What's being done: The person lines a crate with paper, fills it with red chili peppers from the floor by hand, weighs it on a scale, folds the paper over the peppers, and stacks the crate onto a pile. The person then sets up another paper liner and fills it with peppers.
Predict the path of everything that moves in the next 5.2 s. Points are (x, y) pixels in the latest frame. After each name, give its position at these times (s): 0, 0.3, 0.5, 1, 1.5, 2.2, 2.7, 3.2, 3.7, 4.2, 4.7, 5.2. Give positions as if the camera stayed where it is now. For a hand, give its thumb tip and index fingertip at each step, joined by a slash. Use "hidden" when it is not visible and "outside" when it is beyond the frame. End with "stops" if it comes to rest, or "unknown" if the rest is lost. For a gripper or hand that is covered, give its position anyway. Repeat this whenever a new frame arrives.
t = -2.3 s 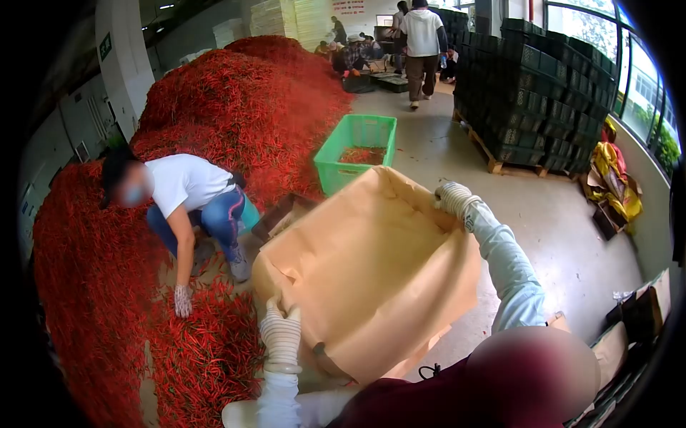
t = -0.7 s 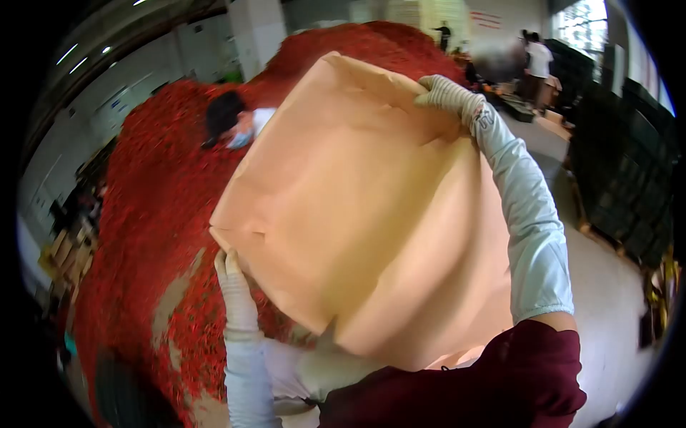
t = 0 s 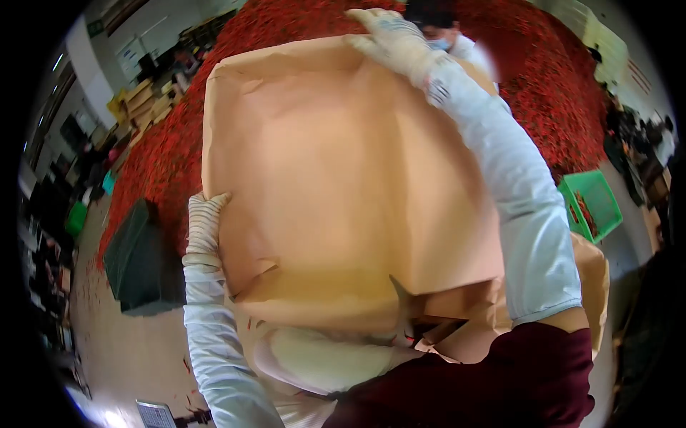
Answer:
paper-lined crate: (327, 182) (246, 209) (207, 247) (195, 358) (237, 306) (246, 258) (246, 255) (248, 263) (246, 261) (247, 261) (242, 256) (241, 252)
left hand: (229, 196)/(231, 190) (188, 254)/(188, 250) (161, 289)/(160, 290) (169, 372)/(151, 357) (224, 285)/(204, 272) (233, 265)/(212, 252) (235, 262)/(215, 250) (231, 266)/(213, 252) (232, 265)/(213, 251) (235, 260)/(216, 246) (235, 261)/(216, 251) (235, 260)/(215, 251)
right hand: (361, 43)/(364, 14) (297, 179)/(309, 149) (235, 225)/(229, 211) (228, 336)/(231, 328) (271, 288)/(272, 287) (364, 156)/(369, 161) (323, 173)/(329, 176) (324, 198)/(325, 194) (375, 191)/(374, 196) (252, 234)/(250, 226) (311, 154)/(316, 158) (295, 179)/(308, 171)

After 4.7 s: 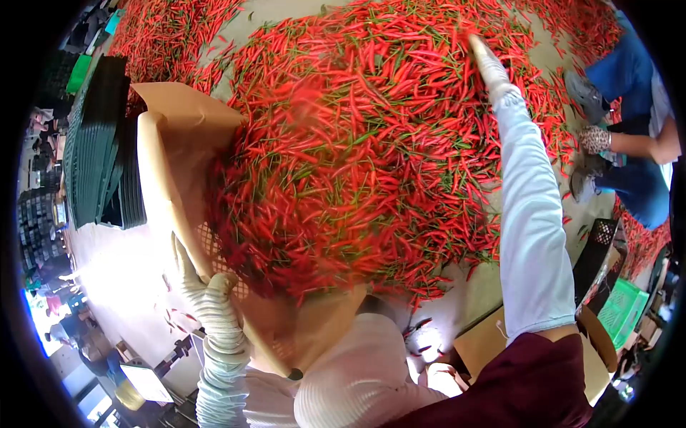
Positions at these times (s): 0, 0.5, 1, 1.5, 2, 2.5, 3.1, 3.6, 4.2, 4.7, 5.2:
paper-lined crate: (241, 241) (239, 233) (231, 240) (244, 234) (246, 232) (243, 232) (234, 249) (227, 254) (218, 260) stops
left hand: (225, 283)/(183, 235) (224, 285)/(180, 236) (224, 285)/(180, 234) (219, 283)/(174, 231) (222, 288)/(183, 234) (227, 286)/(188, 230) (221, 290)/(181, 241) (185, 303)/(177, 281) (238, 319)/(215, 300) (225, 300)/(210, 290) (228, 305)/(214, 294)
right hand: (462, 33)/(456, 40) (396, 57)/(421, 47) (316, 140)/(342, 123) (417, 143)/(421, 132) (466, 98)/(467, 95) (427, 101)/(405, 109) (301, 163)/(280, 164) (166, 264)/(174, 227) (180, 228)/(164, 226) (188, 245)/(174, 217) (194, 241)/(186, 222)

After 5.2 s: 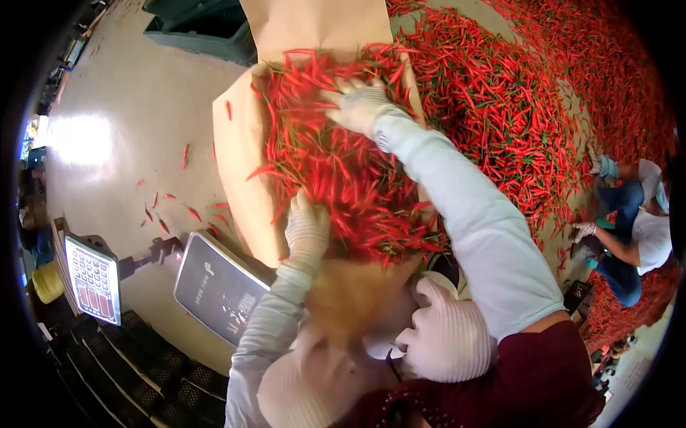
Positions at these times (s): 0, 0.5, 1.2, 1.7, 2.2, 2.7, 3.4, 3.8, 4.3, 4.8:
double handful of red chili peppers: hidden hidden hidden (497, 225) (509, 215) (346, 89) hidden hidden hidden hidden
left hand: (319, 206)/(304, 186) (320, 207)/(306, 184) (487, 192)/(450, 164) (503, 190)/(486, 186) (523, 191)/(504, 180) (314, 82)/(307, 85) (298, 90)/(297, 57) (308, 112)/(304, 78) (490, 99)/(449, 89) (511, 162)/(476, 139)
right hand: (335, 112)/(331, 88) (377, 240)/(360, 213) (546, 241)/(551, 251) (520, 215)/(515, 212) (520, 216)/(526, 195) (389, 89)/(395, 70) (358, 120)/(359, 93) (371, 139)/(364, 108) (549, 179)/(543, 189) (537, 181)/(523, 172)

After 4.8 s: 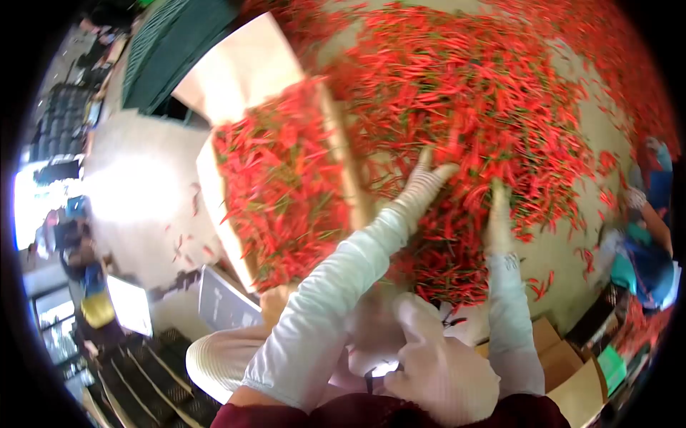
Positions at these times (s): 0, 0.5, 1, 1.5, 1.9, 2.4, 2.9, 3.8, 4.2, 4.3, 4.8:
double handful of red chili peppers: (463, 198) (309, 206) (266, 199) hidden hidden hidden hidden hidden hidden hidden hidden
left hand: (470, 172)/(438, 150) (270, 241)/(262, 200) (246, 214)/(235, 190) (266, 205)/(245, 165) (278, 264)/(257, 233) (288, 269)/(275, 242) (290, 279)/(288, 257) (249, 134)/(237, 122) (249, 159)/(233, 138) (278, 202)/(264, 174) (236, 203)/(240, 201)
right hand: (508, 189)/(503, 177) (337, 237)/(350, 201) (290, 196)/(302, 168) (312, 190)/(285, 156) (321, 239)/(309, 200) (317, 261)/(303, 232) (331, 258)/(308, 234) (290, 110)/(301, 86) (284, 139)/(286, 104) (294, 183)/(285, 149) (341, 159)/(354, 157)

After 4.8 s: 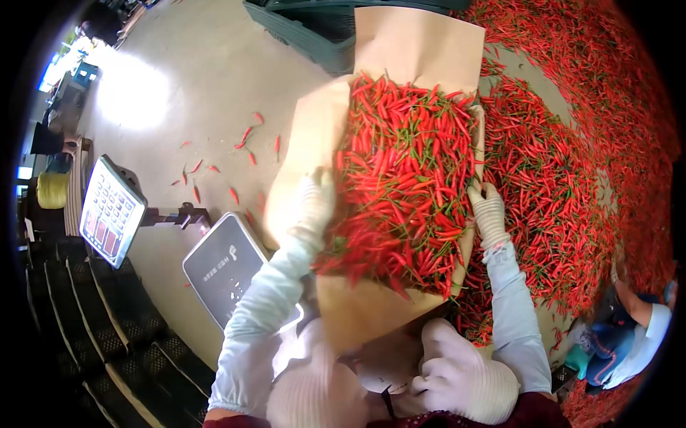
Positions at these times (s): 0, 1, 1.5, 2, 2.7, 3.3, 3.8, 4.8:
paper-lined crate: (399, 187) (261, 245) (235, 267) (231, 273) stops
small handful of red chili peppers: hidden hidden hidden hidden hidden hidden (205, 275) (131, 292)
left hand: (333, 167)/(327, 167) (199, 181)/(199, 182) (177, 220)/(178, 214) (155, 339)/(141, 333) (289, 395)/(290, 385) (282, 390)/(283, 382) (294, 388)/(296, 381) (291, 390)/(293, 382)
right hand: (473, 187)/(474, 189) (316, 326)/(309, 324) (281, 350)/(281, 353) (412, 321)/(401, 304) (490, 320)/(475, 305) (231, 322)/(177, 279) (220, 297)/(202, 278) (158, 312)/(131, 293)

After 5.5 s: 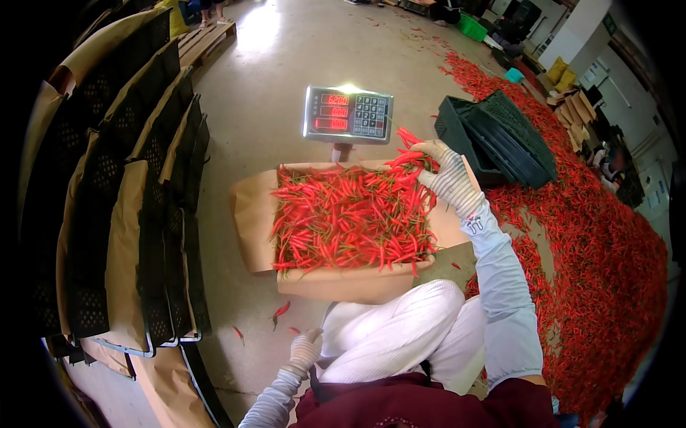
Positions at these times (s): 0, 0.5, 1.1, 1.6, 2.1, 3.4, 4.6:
small handful of red chili peppers: (412, 156) (412, 158) (541, 243) hidden hidden hidden hidden
left hand: (319, 337)/(321, 332) (318, 339)/(320, 334) (318, 337)/(318, 333) (334, 335)/(336, 327) (294, 272)/(270, 254) (313, 252)/(308, 224) (306, 179)/(301, 175)
right hand: (419, 171)/(414, 150) (419, 174)/(414, 151) (547, 271)/(552, 257) (533, 283)/(533, 277) (406, 242)/(422, 220) (381, 255)/(374, 229) (323, 180)/(318, 168)

